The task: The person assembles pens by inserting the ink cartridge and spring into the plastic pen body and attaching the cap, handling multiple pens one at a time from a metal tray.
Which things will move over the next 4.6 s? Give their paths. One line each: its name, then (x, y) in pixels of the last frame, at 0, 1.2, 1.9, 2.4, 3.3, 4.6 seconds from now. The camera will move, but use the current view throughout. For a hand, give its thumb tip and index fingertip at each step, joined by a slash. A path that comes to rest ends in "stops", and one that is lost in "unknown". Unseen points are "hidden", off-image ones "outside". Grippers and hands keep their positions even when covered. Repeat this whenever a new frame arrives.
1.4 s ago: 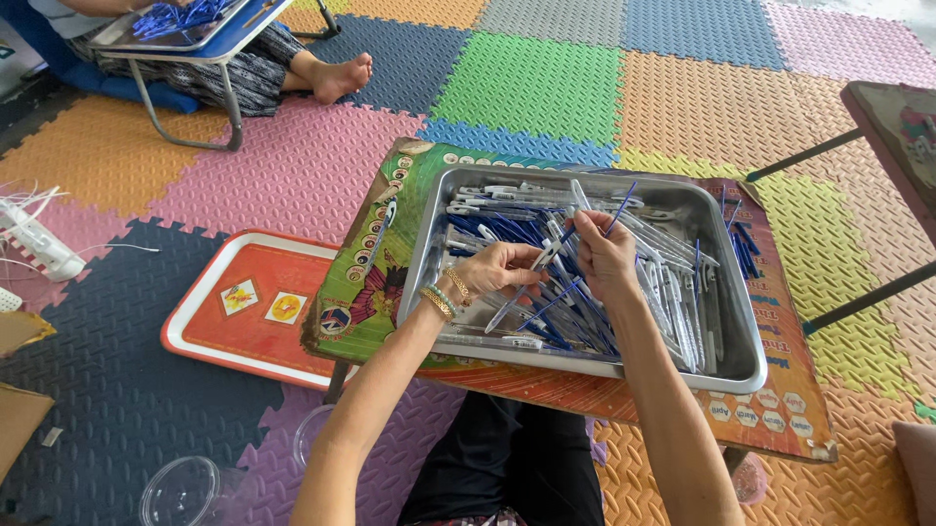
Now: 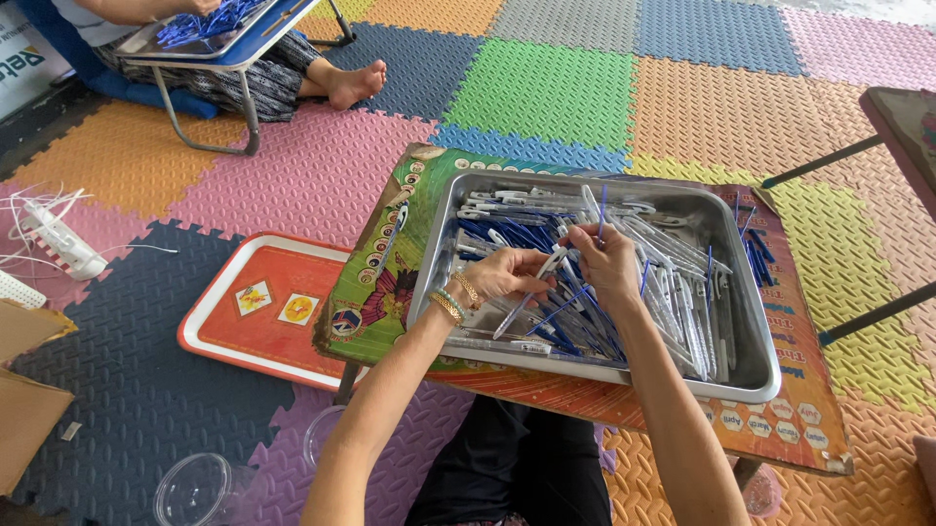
blue ink refill: (603, 216) (591, 219) (562, 217) (587, 215) (577, 220) (585, 227)
left hand: (547, 291)/(559, 267) (544, 294)/(558, 278) (538, 284)/(548, 268) (540, 285)/(545, 270) (538, 283)/(550, 266) (542, 267)/(550, 269)
right hand: (577, 226)/(577, 230) (569, 230)/(566, 226) (550, 226)/(546, 220) (575, 226)/(568, 218) (555, 223)/(544, 220) (556, 227)/(551, 231)

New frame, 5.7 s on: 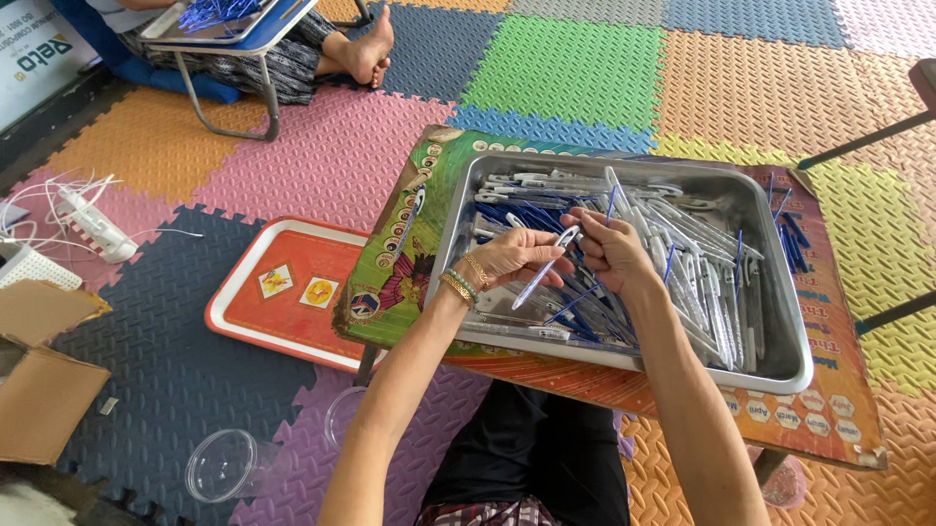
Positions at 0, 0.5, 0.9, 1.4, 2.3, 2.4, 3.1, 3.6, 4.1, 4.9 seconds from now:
left hand: (567, 251)/(578, 249) (566, 271)/(574, 246) (567, 265)/(578, 249) (562, 262)/(574, 250) (562, 266)/(574, 248) (561, 268)/(574, 248) (560, 266)/(573, 246) (558, 262)/(570, 247) (560, 265)/(568, 242) (556, 243)/(561, 220)
right hand: (580, 209)/(573, 208) (583, 210)/(573, 210) (591, 208)/(578, 216) (593, 204)/(582, 212) (591, 209)/(584, 218) (590, 214)/(587, 221) (593, 213)/(596, 208) (591, 213)/(593, 203) (586, 212)/(597, 213) (597, 200)/(599, 210)

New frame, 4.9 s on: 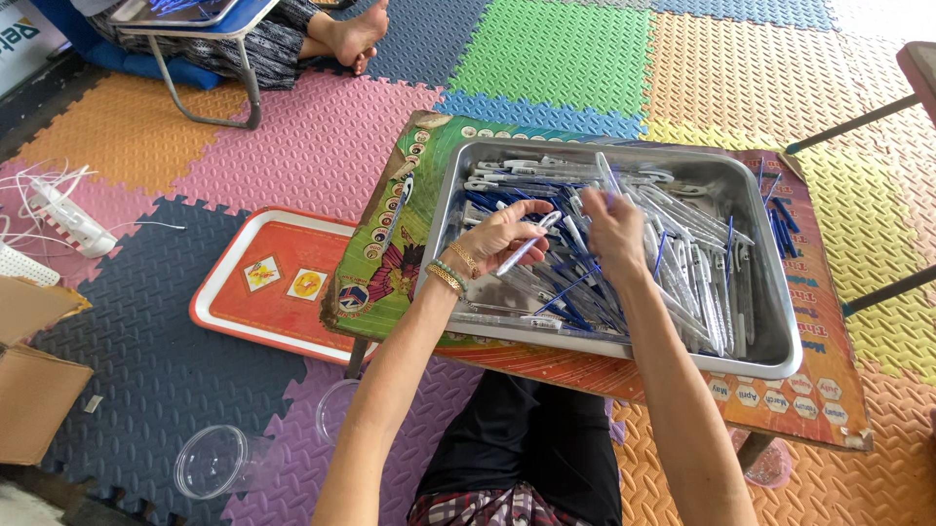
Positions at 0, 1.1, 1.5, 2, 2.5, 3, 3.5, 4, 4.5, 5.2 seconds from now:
clear pen with white clip: (528, 244) (518, 240) (513, 243) (522, 270) (519, 265) (514, 269) (513, 267) (513, 277) stops
blue ink refill: (611, 194) (600, 199) (621, 197) (639, 192) (644, 191) (606, 193) (611, 195) (608, 194) (606, 197) (597, 207)
clear pen with white clip and blue tip: (399, 203) (399, 203) (399, 203) (399, 203) (399, 203) (399, 203) (399, 203) (399, 203) (399, 203) (416, 193)
left hand: (546, 233)/(551, 209) (541, 213)/(548, 210) (540, 221)/(552, 201) (555, 229)/(555, 216) (549, 248)/(555, 240) (546, 245)/(554, 232) (553, 262)/(555, 256) (560, 269)/(553, 264) (486, 192)/(487, 183) (424, 202)/(425, 193)
right hand: (588, 188)/(590, 198) (580, 192)/(574, 204) (655, 180)/(637, 192) (634, 175)/(624, 189) (628, 176)/(615, 183) (583, 191)/(581, 200) (592, 189)/(586, 200) (586, 194)/(580, 202) (594, 192)/(571, 213) (579, 197)/(562, 214)

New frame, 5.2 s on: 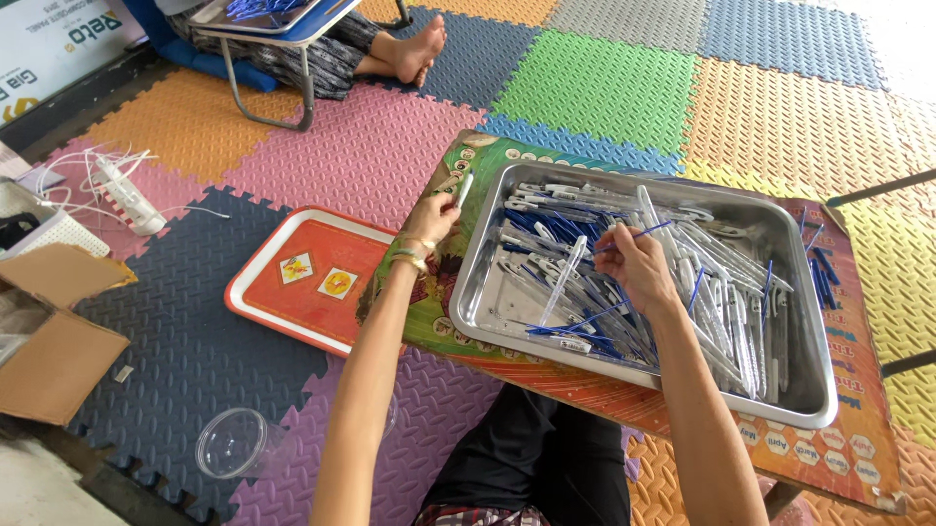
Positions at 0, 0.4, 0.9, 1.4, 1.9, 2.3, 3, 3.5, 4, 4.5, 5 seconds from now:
blue ink refill: (636, 235) (643, 228) (645, 225) (648, 226) (647, 226) (647, 227) (644, 229) (642, 230) (634, 235) (642, 234) (657, 214)
clear pen with white clip and blue tip: (456, 205) (513, 203) (578, 236) (578, 239) (579, 241) (580, 241) (577, 246) (577, 245) (574, 250) (574, 254) (595, 254)
left hand: (464, 214)/(465, 206) (520, 206)/(525, 183) (581, 248)/(588, 226) (581, 253)/(586, 229) (585, 254)/(587, 229) (587, 257)/(588, 231) (585, 257)/(587, 235) (583, 258)/(585, 234) (581, 260)/(583, 237) (579, 261)/(583, 241) (597, 264)/(605, 252)
right hand: (620, 223)/(600, 239) (634, 219)/(613, 227) (605, 228)/(613, 225) (595, 235)/(617, 225) (590, 237)/(605, 229) (592, 237)/(606, 229) (588, 238)/(604, 233) (588, 237)/(604, 234) (582, 242)/(600, 237) (596, 232)/(601, 238) (623, 216)/(612, 223)

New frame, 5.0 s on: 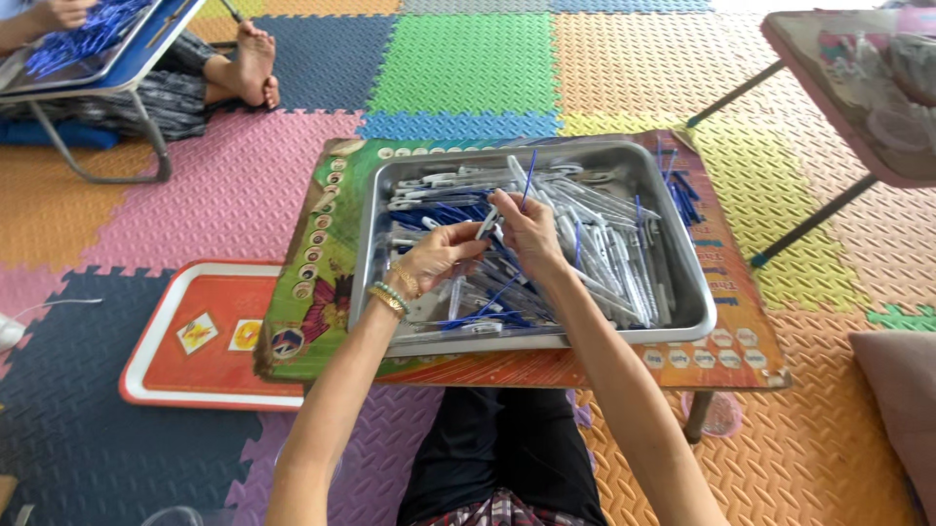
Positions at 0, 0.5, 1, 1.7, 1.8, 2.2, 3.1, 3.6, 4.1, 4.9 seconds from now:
blue ink refill: (528, 181) (521, 183) (510, 189) (526, 189) (527, 189) (527, 189) (520, 191) stops
clear pen with white clip and blue tip: (480, 237) (475, 231) (477, 236) (479, 247) (480, 250) (481, 254) (479, 258) (476, 266) stops
left hand: (489, 244)/(494, 229) (479, 231)/(484, 224) (478, 230)/(487, 232) (485, 245)/(484, 236) (486, 250)/(482, 237) (489, 256)/(489, 248) (487, 263)/(488, 242) (488, 266)/(489, 246) (484, 272)/(491, 231) (483, 269)/(485, 239)
right hand: (498, 192)/(492, 201) (498, 191)/(489, 198) (500, 196)/(494, 205) (494, 197)/(495, 209) (493, 199)/(499, 214) (498, 197)/(495, 209) (491, 202)/(492, 207) (487, 211)/(485, 209) stops

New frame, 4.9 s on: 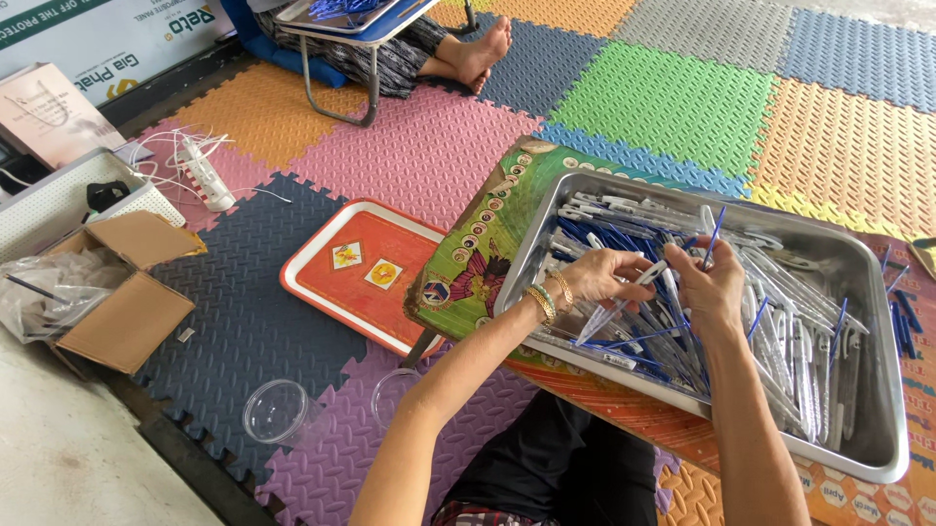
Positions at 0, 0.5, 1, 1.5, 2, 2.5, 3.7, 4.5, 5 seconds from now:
blue ink refill: (712, 238) (703, 240) (725, 239) (717, 238) (719, 240) (713, 239) (725, 234) (724, 237) (736, 239)

